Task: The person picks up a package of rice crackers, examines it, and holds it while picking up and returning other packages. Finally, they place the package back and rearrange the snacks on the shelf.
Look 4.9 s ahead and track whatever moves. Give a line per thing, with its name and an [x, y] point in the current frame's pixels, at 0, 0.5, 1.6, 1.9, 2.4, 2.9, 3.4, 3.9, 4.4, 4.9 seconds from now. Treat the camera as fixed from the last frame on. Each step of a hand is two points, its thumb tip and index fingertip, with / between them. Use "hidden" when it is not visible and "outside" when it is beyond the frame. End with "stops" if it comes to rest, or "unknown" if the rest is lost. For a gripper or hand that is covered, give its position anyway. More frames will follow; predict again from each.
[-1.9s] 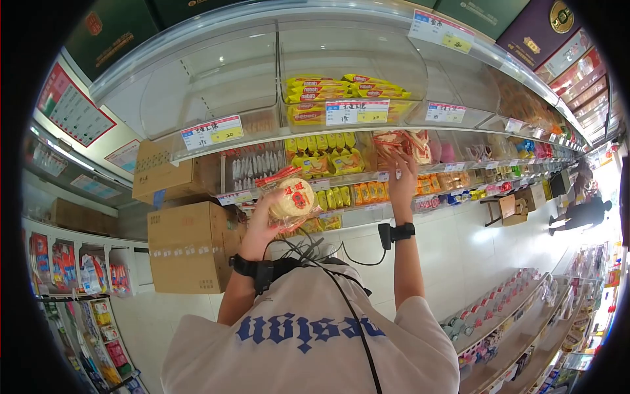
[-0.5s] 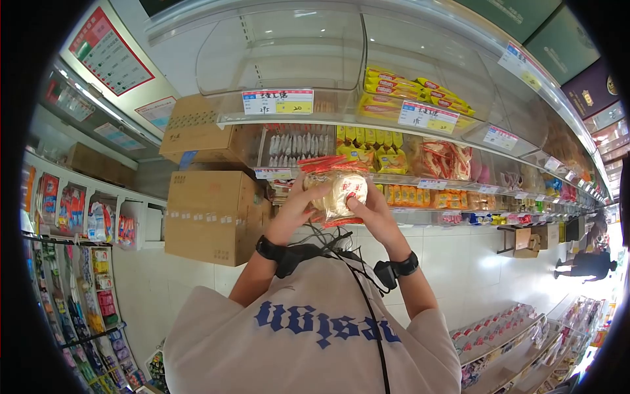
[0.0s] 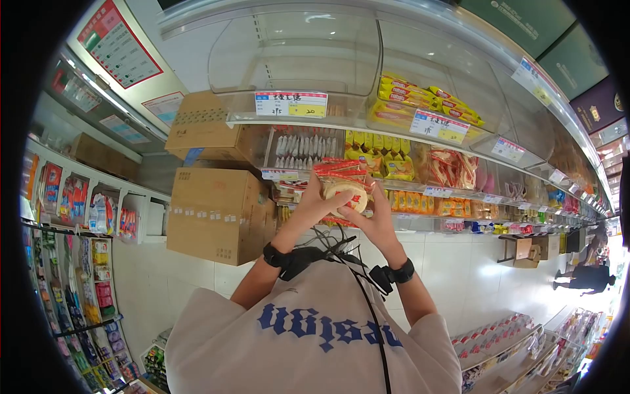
stack of red-edged rice cracker packs: [344, 191] [341, 196] [330, 192] [315, 189] [283, 165] [277, 144] [272, 143] [268, 143] [274, 138] [273, 137]
left hand: [349, 192]/[334, 164] [345, 188]/[334, 164] [337, 187]/[320, 155] [315, 178]/[297, 153] [273, 171]/[271, 159] [253, 192]/[260, 184] [257, 194]/[262, 189] [261, 153]/[262, 152] [272, 142]/[271, 144] [275, 150]/[265, 138]
right hand: [341, 210]/[361, 171] [344, 208]/[368, 164] [337, 197]/[354, 160] [318, 200]/[329, 166] [284, 174]/[295, 151] [269, 146]/[294, 138] [259, 132]/[284, 128] [272, 145]/[293, 130] stops

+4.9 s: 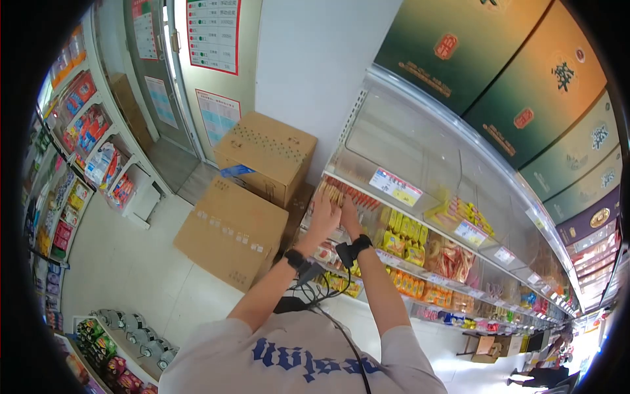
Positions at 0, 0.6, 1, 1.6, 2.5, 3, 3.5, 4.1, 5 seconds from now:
red-edged round rice cracker pack: hidden hidden hidden hidden [468, 263] [470, 263] [481, 275] [470, 268] [463, 262]
left hand: [335, 208]/[328, 193] [342, 202]/[340, 186] [337, 222]/[343, 200] [341, 220]/[342, 208] stops
right hand: [327, 204]/[341, 192] [331, 208]/[342, 197] [343, 212]/[341, 199] [395, 241]/[390, 233] [460, 263]/[473, 259] [463, 268]/[470, 264] [485, 282]/[487, 282] [482, 276]/[477, 271] [465, 262]/[469, 270]

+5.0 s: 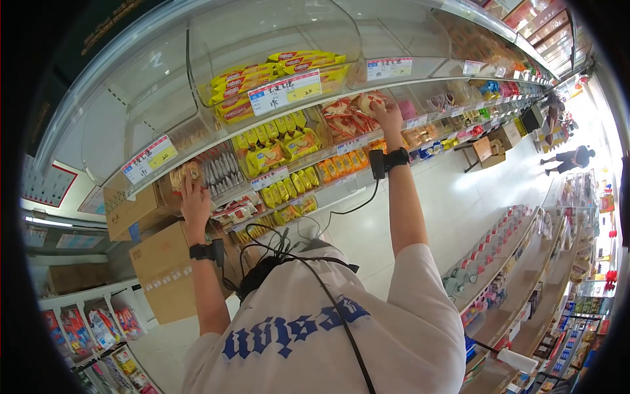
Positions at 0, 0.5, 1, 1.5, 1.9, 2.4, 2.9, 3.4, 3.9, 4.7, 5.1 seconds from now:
red-edged round rice cracker pack: [370, 103] [381, 101] [390, 92] hidden hidden hidden hidden hidden hidden hidden hidden
small bunch of red-edged rice cracker packs: hidden hidden hidden hidden hidden [339, 107] [336, 109] [337, 114] [341, 110] [206, 161] [207, 160]
left hand: [203, 189]/[199, 179] [203, 190]/[201, 179] [203, 189]/[201, 179] [202, 190]/[199, 180] [203, 189]/[198, 181] [203, 190]/[201, 182] [204, 189]/[200, 181] [203, 189]/[201, 182] [204, 191]/[201, 186] [203, 191]/[201, 192] [202, 189]/[202, 186]
right hand: [371, 103]/[385, 106] [382, 99]/[387, 101] [387, 89]/[381, 90] [361, 75]/[359, 72] [349, 77]/[354, 68] [351, 83]/[356, 73] [336, 88]/[341, 75] [327, 89]/[332, 76] [334, 110]/[346, 94] [203, 174]/[204, 150] [192, 171]/[204, 148]

